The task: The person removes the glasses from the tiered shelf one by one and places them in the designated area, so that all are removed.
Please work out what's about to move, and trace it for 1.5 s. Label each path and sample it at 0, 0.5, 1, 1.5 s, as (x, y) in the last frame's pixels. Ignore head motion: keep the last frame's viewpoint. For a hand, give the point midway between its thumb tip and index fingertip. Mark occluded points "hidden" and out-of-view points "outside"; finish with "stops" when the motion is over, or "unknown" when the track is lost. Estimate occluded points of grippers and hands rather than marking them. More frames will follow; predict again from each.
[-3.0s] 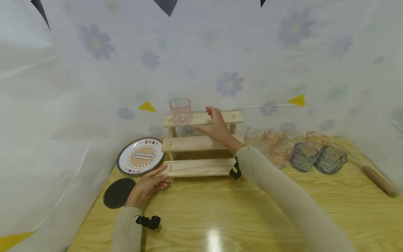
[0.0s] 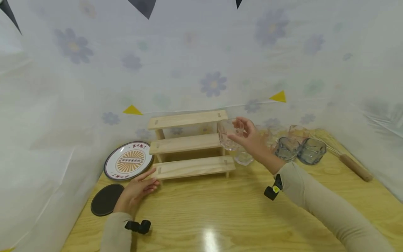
pink translucent glass: (230, 134) (269, 151) (281, 165) (280, 165)
right hand: (234, 126) (275, 143) (289, 157) (288, 158)

